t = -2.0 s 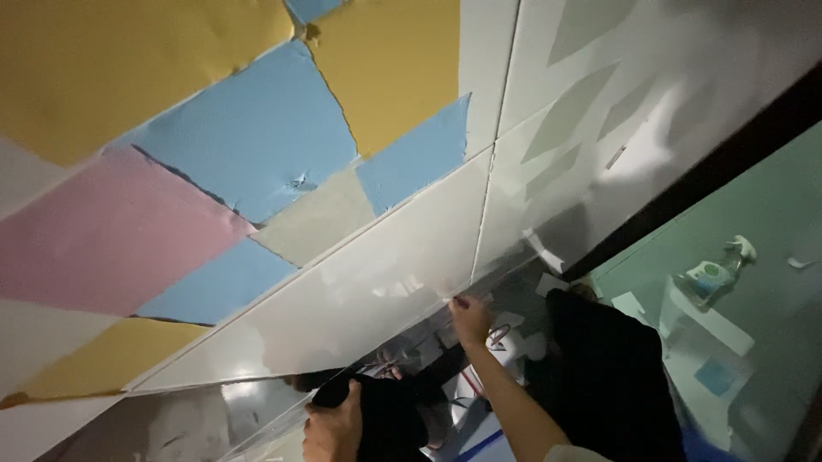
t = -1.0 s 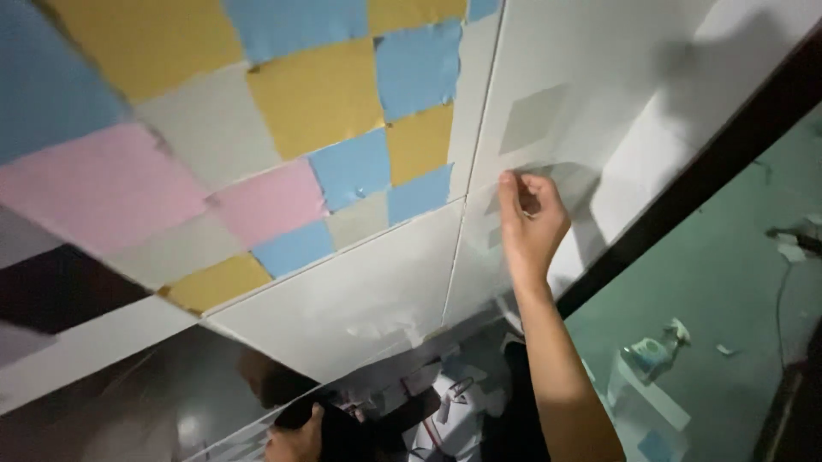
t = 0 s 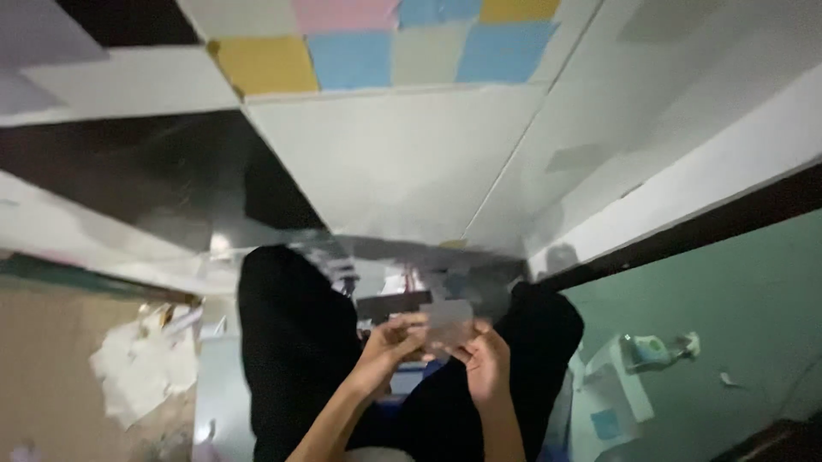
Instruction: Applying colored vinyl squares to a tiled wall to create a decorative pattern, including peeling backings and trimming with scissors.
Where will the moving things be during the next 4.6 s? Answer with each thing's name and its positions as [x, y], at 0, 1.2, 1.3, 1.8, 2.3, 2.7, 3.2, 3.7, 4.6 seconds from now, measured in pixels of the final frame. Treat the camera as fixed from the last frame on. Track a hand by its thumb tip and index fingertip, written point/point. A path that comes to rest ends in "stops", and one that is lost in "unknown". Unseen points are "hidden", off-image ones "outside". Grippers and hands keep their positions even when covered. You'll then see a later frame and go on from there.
grey vinyl piece: [447, 322] [413, 347] [413, 349] [415, 349] [414, 358] [418, 362] [426, 339] [417, 315] [411, 335]
left hand: [418, 335]/[427, 324] [399, 349]/[399, 330] [401, 354]/[403, 343] [399, 358]/[401, 355] [404, 363]/[402, 361] [385, 377]/[402, 365] [378, 360]/[385, 321] [419, 329]/[399, 320] [409, 341]/[416, 310]
right hand: [479, 334]/[466, 326] [411, 358]/[422, 347] [408, 361]/[420, 346] [425, 347]/[430, 341] [424, 351]/[430, 341] [427, 349]/[431, 353] [445, 334]/[447, 337] [444, 331]/[442, 330] [452, 337]/[453, 324]

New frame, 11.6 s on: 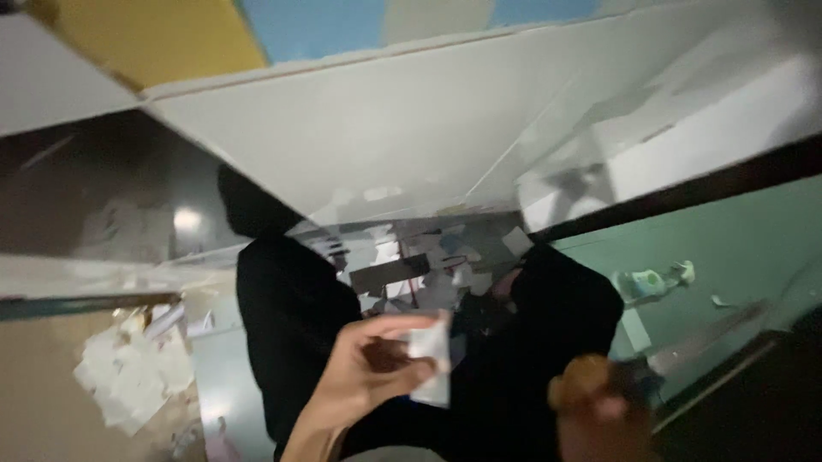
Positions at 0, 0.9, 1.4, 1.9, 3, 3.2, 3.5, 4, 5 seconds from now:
grey vinyl piece: [430, 359] [446, 324] [419, 234] [399, 167] outside outside outside outside outside
scissors: [649, 375] [576, 347] [579, 285] [583, 199] hidden hidden hidden hidden hidden
left hand: [432, 375]/[436, 328] [446, 338]/[443, 301] unknown
right hand: [603, 399]/[594, 396] [565, 373]/[579, 364] unknown

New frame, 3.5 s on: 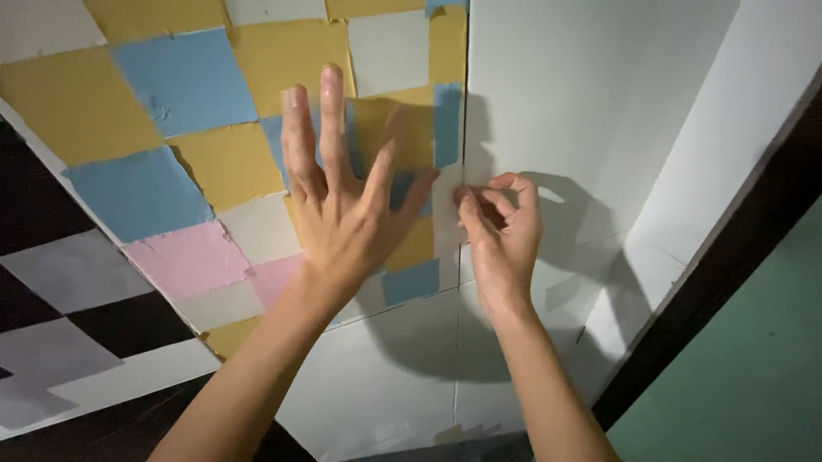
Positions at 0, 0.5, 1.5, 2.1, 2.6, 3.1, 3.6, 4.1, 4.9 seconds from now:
grey vinyl piece: [448, 196] [448, 202] [421, 211] stops
grey vinyl strip: hidden hidden hidden [452, 313] [448, 307] [444, 289] [437, 279] stops
left hand: [434, 150]/[401, 110] [431, 155]/[399, 127] [451, 233]/[432, 183] [445, 349]/[426, 267] [446, 317]/[411, 247] [423, 284]/[415, 281] [414, 270]/[420, 270] stops
right hand: [465, 204]/[488, 187] [460, 205]/[488, 199] [473, 271]/[489, 264] [469, 330]/[468, 326] [465, 341]/[471, 321] [460, 307]/[464, 299] [451, 289]/[460, 288] [441, 296]/[457, 291] [441, 288]/[458, 290]

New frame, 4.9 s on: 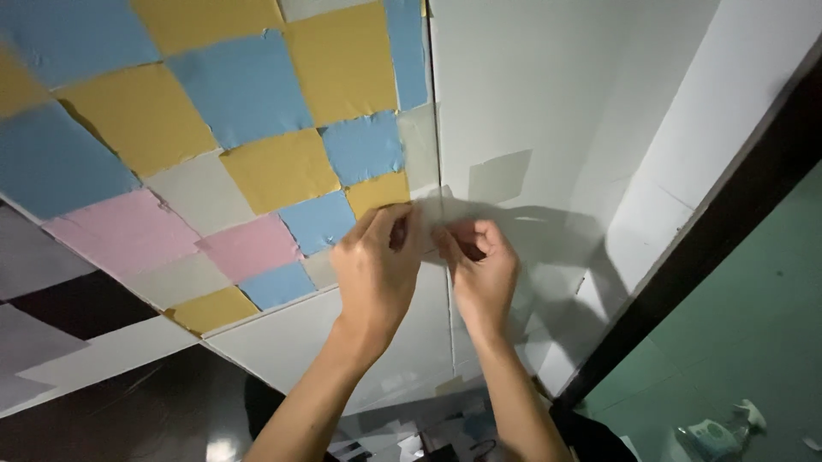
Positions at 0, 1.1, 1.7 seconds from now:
left hand: [411, 213]/[412, 216] [416, 209]/[434, 204] [418, 237]/[444, 206]

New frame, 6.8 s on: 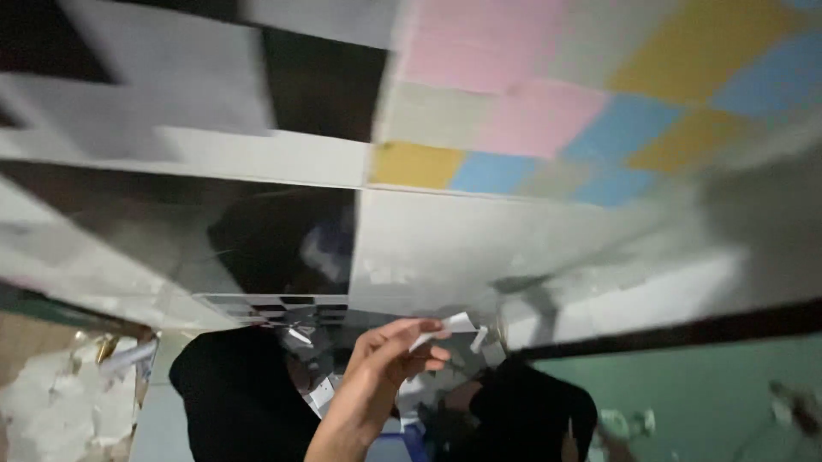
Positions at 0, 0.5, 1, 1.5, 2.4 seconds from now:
white-backed vinyl square: [444, 330] [558, 420] [514, 379] [517, 393] [496, 385]
small white backing scrap: hidden hidden [545, 433] [531, 425] [564, 393]
left hand: [416, 330]/[439, 327] [520, 383]/[528, 421] [508, 377]/[504, 372] [518, 395]/[508, 343] [498, 378]/[485, 332]

